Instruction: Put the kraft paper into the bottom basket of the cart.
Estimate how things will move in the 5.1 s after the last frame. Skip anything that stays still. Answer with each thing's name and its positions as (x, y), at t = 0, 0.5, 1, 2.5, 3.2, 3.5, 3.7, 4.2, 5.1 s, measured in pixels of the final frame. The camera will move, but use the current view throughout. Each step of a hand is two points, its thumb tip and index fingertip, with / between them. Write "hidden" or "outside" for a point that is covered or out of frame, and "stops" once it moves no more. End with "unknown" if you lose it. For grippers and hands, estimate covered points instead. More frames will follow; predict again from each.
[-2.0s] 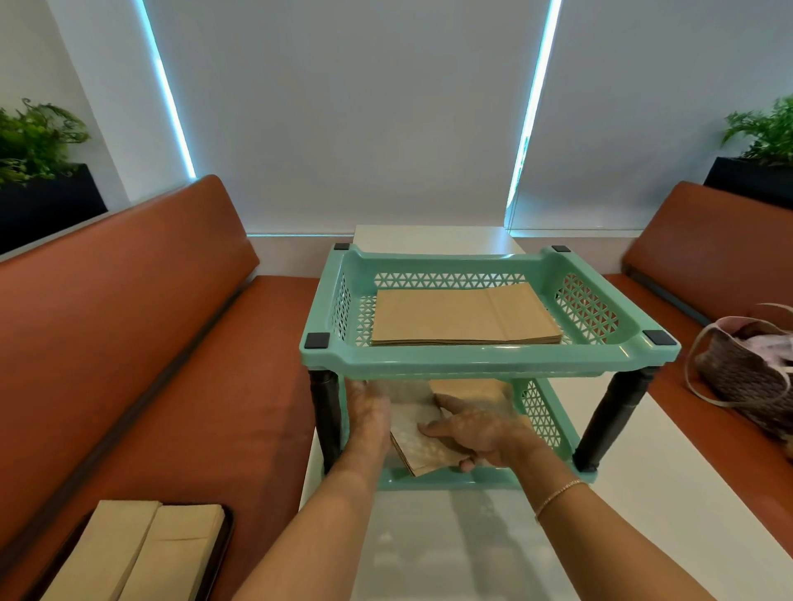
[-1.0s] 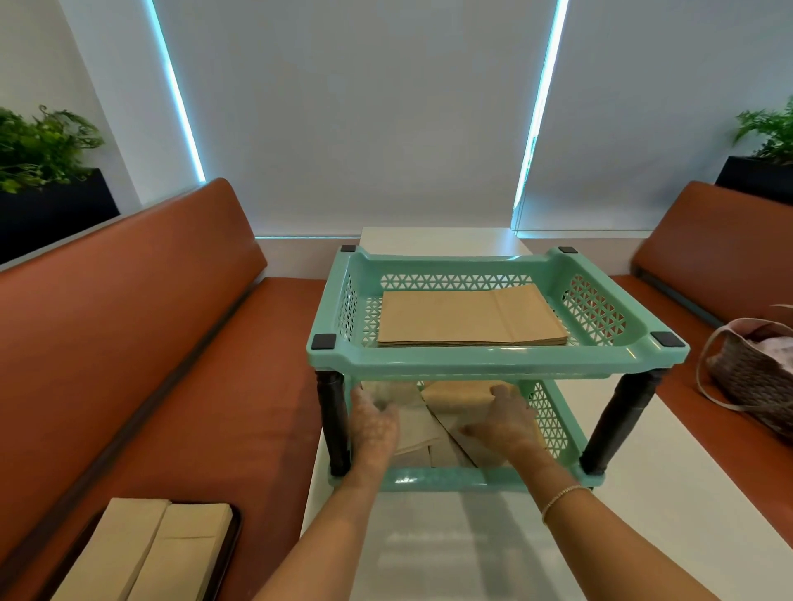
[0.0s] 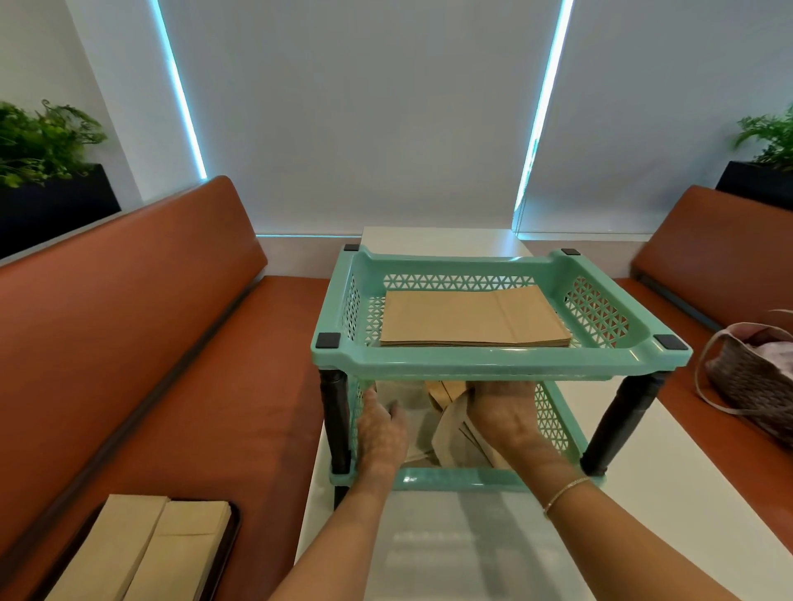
stack of kraft paper bags: (411, 419) (412, 419) (414, 421) (433, 423) (446, 423) (438, 435) (436, 426) (406, 422) (410, 422)
left hand: (397, 397)/(378, 380) (407, 404)/(395, 383) (393, 405)/(384, 394) (411, 405)/(399, 382) (445, 383)/(425, 375) (408, 371)/(400, 368) (422, 372)/(405, 369) (389, 398)/(379, 380) (391, 397)/(381, 379)
right hand: (475, 383)/(472, 383) (412, 395)/(438, 357) (453, 431)/(490, 389) (486, 402)/(469, 396) (453, 405)/(447, 388) (440, 417)/(426, 408) (445, 402)/(433, 397) (477, 461)/(477, 401) (496, 365)/(487, 368)

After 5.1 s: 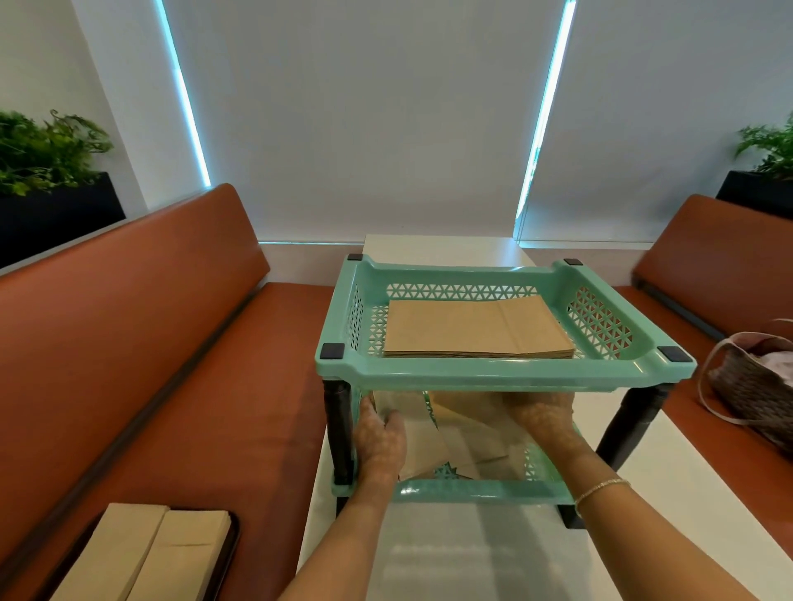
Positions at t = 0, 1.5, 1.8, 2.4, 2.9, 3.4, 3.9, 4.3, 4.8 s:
stack of kraft paper bags: (413, 432) (444, 427) (441, 431) (434, 424) (420, 431) stops
right hand: (499, 375)/(490, 377) (446, 415)/(448, 394) (455, 429)/(447, 399) (440, 412)/(444, 395) (458, 457)/(484, 432) (490, 418)/(486, 422) (463, 405)/(464, 420) (412, 428)/(417, 450) (434, 433)/(459, 413)

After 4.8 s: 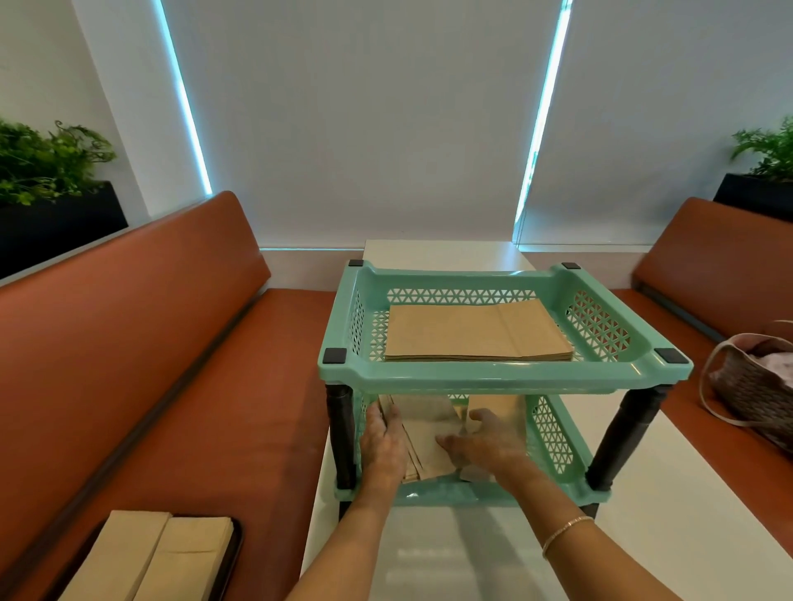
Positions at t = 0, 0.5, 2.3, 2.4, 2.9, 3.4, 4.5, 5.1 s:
stack of kraft paper bags: (424, 435) (423, 436) (435, 450) (435, 450) (436, 447) (437, 431) (422, 427) (418, 432)
left hand: (395, 400)/(386, 388) (395, 397)/(385, 390) (380, 398)/(373, 394) (385, 388)/(368, 380) (409, 399)/(395, 397) (416, 391)/(392, 384) (417, 421)/(395, 400) (412, 422)/(393, 402)
right hand: (436, 437)/(461, 417) (488, 396)/(491, 397) (440, 452)/(433, 429) (442, 456)/(434, 429) (444, 447)/(442, 420) (454, 380)/(471, 390) (468, 399)/(466, 407) (468, 461)/(498, 449)

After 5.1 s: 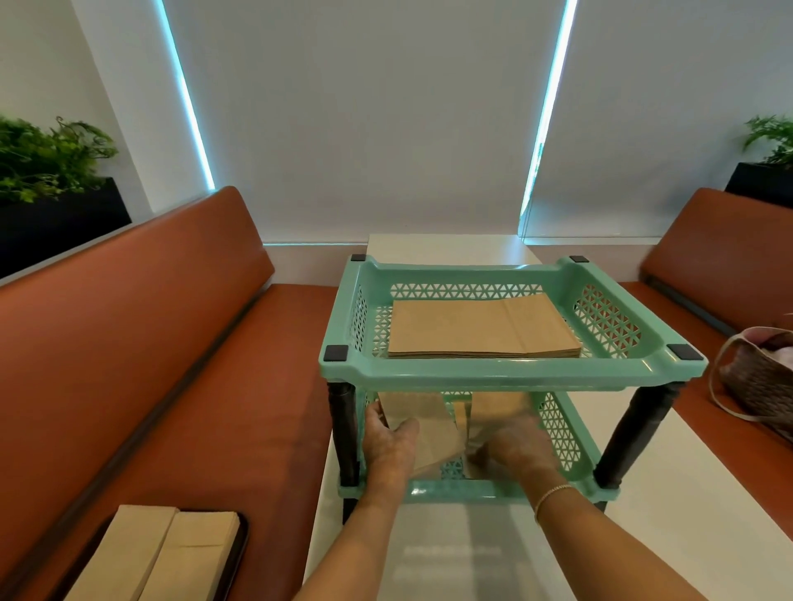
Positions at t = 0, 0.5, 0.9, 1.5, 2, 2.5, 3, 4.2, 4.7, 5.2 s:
stack of kraft paper bags: (423, 429) (420, 428) (419, 429) (456, 430) (487, 443) (492, 465) (497, 420) (498, 418) (494, 430) (495, 439)
left hand: (416, 419)/(397, 398) (415, 422)/(395, 402) (416, 422)/(396, 400) (443, 396)/(427, 388) (485, 414)/(452, 403) (444, 404)/(444, 400) (473, 413)/(467, 399) (459, 429)/(454, 410) (464, 433)/(454, 421) (461, 444)/(452, 444)
right hand: (474, 457)/(503, 445) (502, 425)/(510, 427) (512, 411)/(523, 404) (452, 417)/(466, 399) (487, 441)/(480, 400) (505, 477)/(471, 428) (508, 419)/(510, 394) (517, 433)/(516, 411) (517, 433)/(520, 417) (530, 441)/(532, 441)

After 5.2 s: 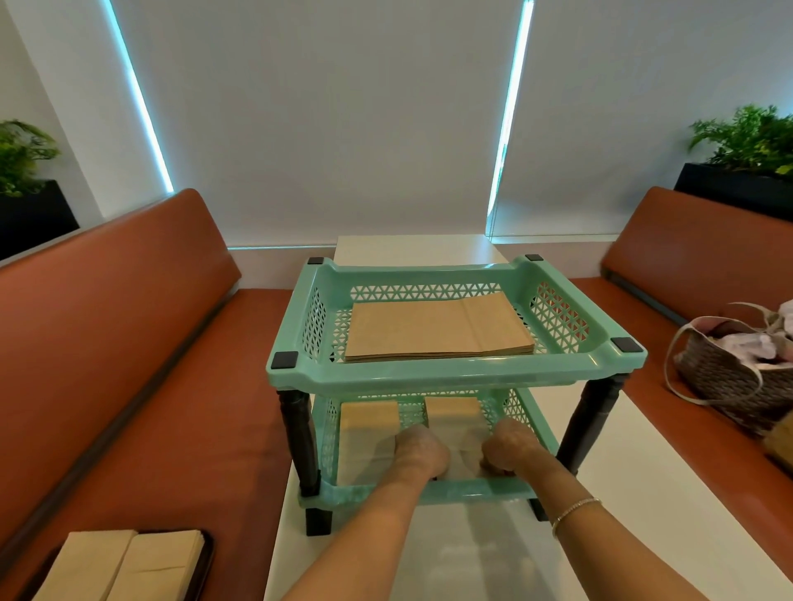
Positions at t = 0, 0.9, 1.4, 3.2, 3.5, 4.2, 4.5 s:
left hand: (425, 444)/(417, 445) (430, 442)/(426, 442) (373, 448)/(360, 442) (445, 410)/(433, 405) (440, 407)/(427, 409) (420, 485)/(412, 468) (332, 567)/(345, 557)
right hand: (492, 438)/(495, 437) (489, 443)/(488, 445) (472, 431)/(471, 435) (467, 414)/(478, 415) (468, 415)/(479, 403) (421, 474)/(425, 448) (350, 564)/(357, 549)

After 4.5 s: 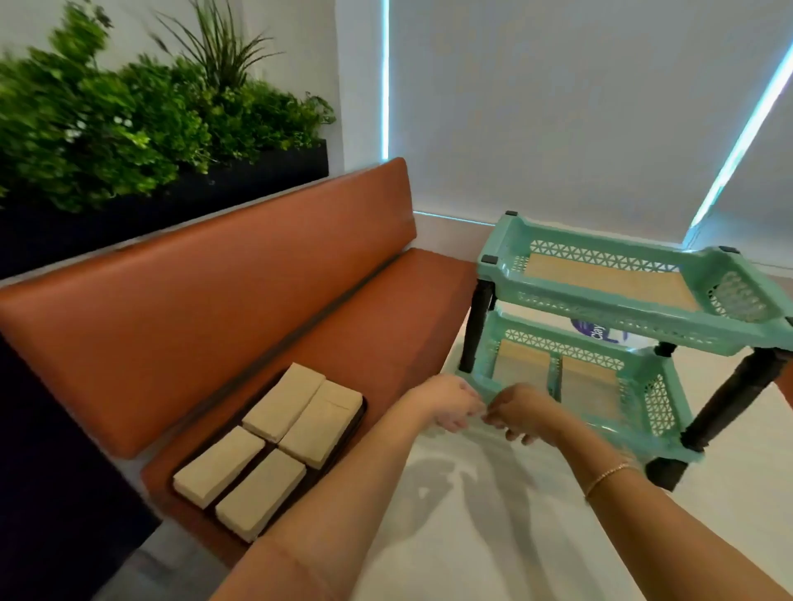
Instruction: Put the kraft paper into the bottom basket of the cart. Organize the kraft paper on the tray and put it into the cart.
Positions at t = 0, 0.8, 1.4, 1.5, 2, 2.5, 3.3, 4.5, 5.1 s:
stack of kraft paper bags: (261, 493) (261, 493) (252, 482) (254, 482) (262, 484) (268, 484) (324, 404) (581, 500) (579, 497)
left hand: (477, 405)/(484, 407) (241, 500)/(224, 499) (248, 517)/(226, 502) (250, 518)/(228, 502) (256, 523)/(222, 508) (257, 523)/(237, 505) (296, 438)/(308, 414) (559, 475)/(568, 447) (550, 461)/(566, 441)
right hand: (485, 415)/(488, 415) (321, 454)/(327, 444) (268, 458)/(275, 450) (269, 461)/(276, 454) (275, 470)/(284, 462) (277, 470)/(285, 462) (329, 406)/(350, 372) (606, 503)/(646, 498) (609, 501)/(647, 482)

